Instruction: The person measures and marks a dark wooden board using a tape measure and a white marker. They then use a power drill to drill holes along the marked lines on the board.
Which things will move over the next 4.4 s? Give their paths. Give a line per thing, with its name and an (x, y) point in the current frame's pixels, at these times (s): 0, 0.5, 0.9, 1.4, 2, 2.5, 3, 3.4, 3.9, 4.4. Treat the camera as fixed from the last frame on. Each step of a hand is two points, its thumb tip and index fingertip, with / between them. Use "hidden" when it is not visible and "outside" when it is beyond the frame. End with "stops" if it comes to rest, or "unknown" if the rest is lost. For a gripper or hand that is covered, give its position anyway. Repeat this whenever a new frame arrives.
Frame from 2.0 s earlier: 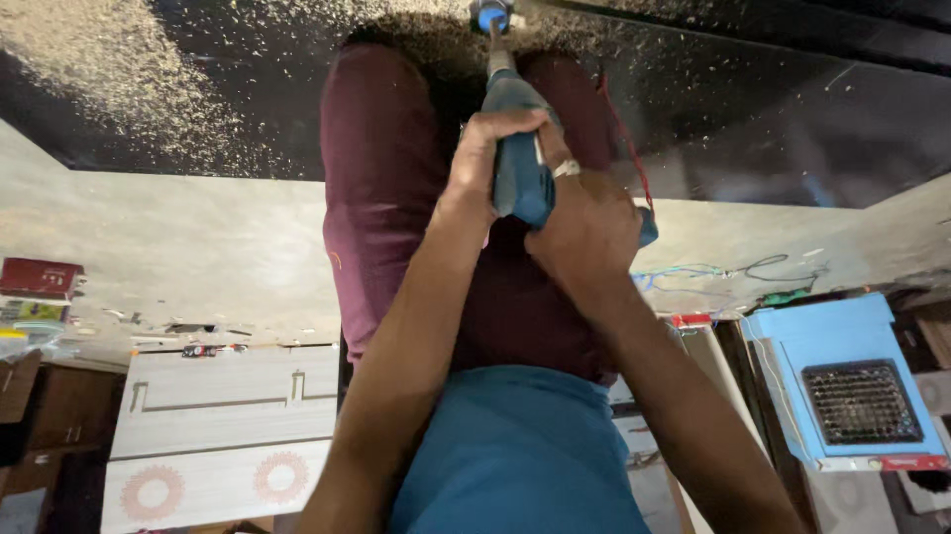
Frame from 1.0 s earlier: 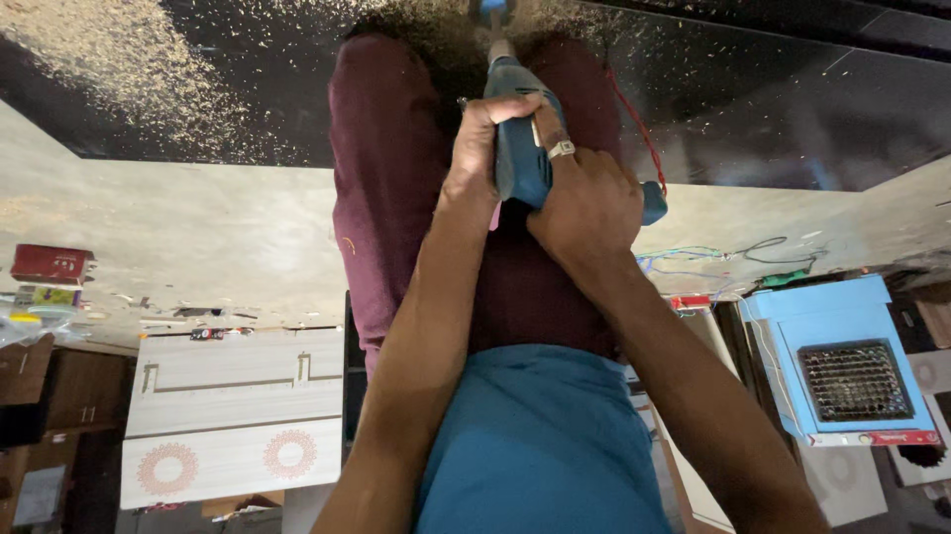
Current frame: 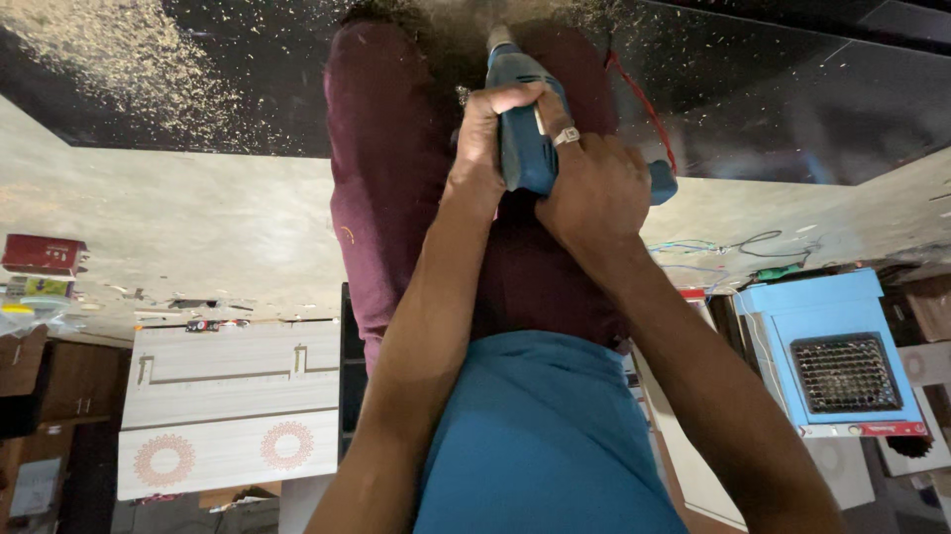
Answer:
left hand: (524, 90)/(545, 86) (523, 83)/(542, 81) (521, 95)/(537, 92) (506, 91)/(525, 88) (518, 88)/(538, 84) (513, 95)/(533, 92) (518, 85)/(543, 86) (521, 91)/(543, 94) (523, 86)/(547, 78) (517, 89)/(547, 81)
right hand: (549, 189)/(554, 114) (548, 192)/(560, 123) (545, 193)/(553, 136) (533, 199)/(544, 117) (553, 187)/(552, 117) (546, 196)/(542, 101) (554, 191)/(556, 113) (559, 189)/(555, 107) (565, 183)/(557, 95) (563, 184)/(555, 121)

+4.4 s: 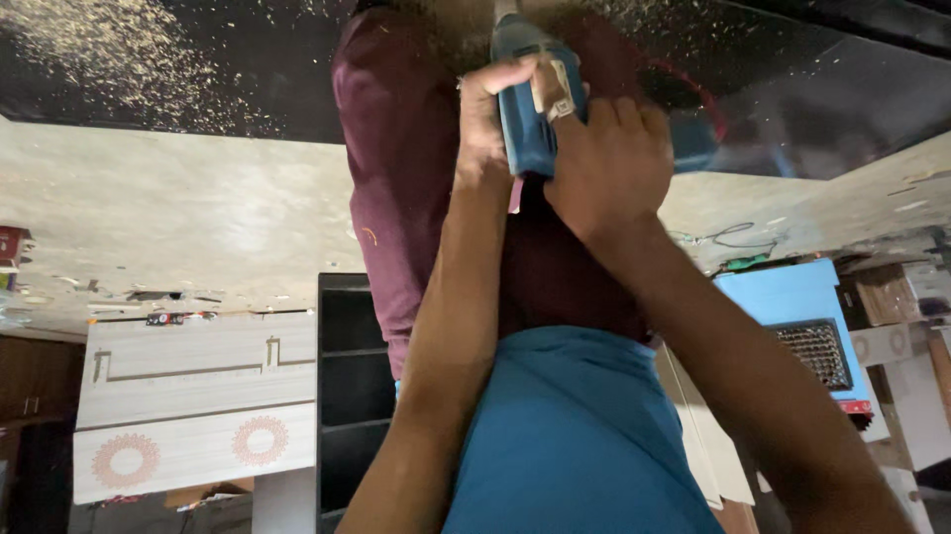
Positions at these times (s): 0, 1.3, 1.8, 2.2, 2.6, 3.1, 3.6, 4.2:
blue power drill: (533, 95) (538, 106) (533, 107) (514, 103) (544, 195) (633, 230) (779, 163) (844, 133)
left hand: (520, 68)/(550, 62) (532, 76)/(553, 70) (520, 77)/(536, 72) (495, 47)/(510, 66) (518, 110)/(544, 118) (663, 168)/(657, 172) (824, 84)/(810, 101) (853, 30)/(819, 68)
right hand: (564, 169)/(559, 103) (558, 176)/(553, 80) (561, 174)/(561, 124) (537, 174)/(540, 134) (563, 230)/(570, 204) (631, 254)/(663, 259) (734, 206)/(796, 178) (833, 186)/(898, 131)

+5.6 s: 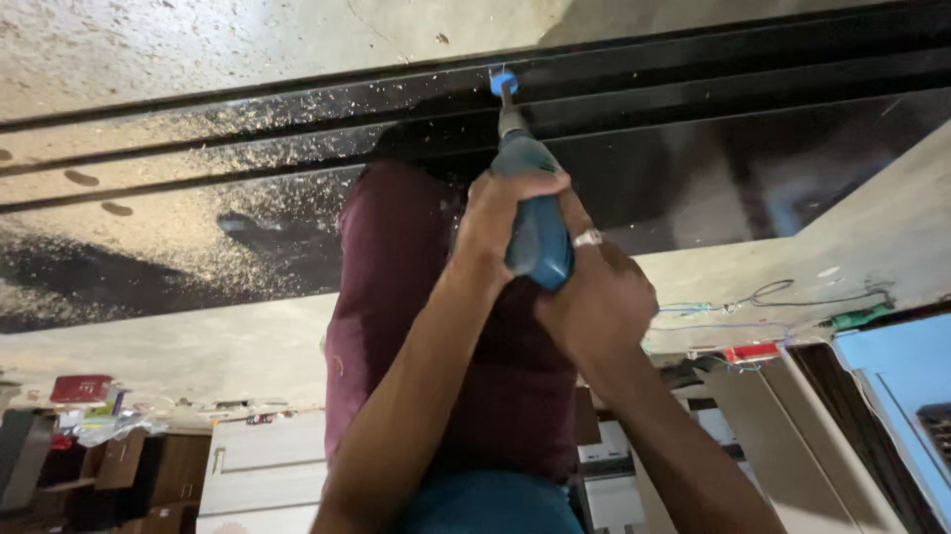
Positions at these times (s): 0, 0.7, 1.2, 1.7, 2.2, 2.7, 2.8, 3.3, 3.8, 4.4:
blue power drill: (535, 208) (539, 203) (540, 202) (535, 200) (535, 195) (545, 190) (548, 192) stops
left hand: (554, 173)/(555, 174) (544, 180)/(553, 185) (544, 174)/(553, 180) (537, 176)/(559, 179) (532, 168)/(555, 166) (541, 165)/(560, 180) (541, 166)/(567, 175) (543, 170)/(570, 156) (550, 164)/(556, 174) (545, 162)/(564, 187)
right hand: (552, 282)/(568, 204) (564, 276)/(576, 198) (566, 270)/(574, 182) (563, 263)/(560, 177) (565, 265)/(558, 171) (585, 255)/(588, 209) (590, 256)/(587, 204) (600, 246)/(568, 167) (599, 255)/(576, 177) (609, 257)/(592, 188)

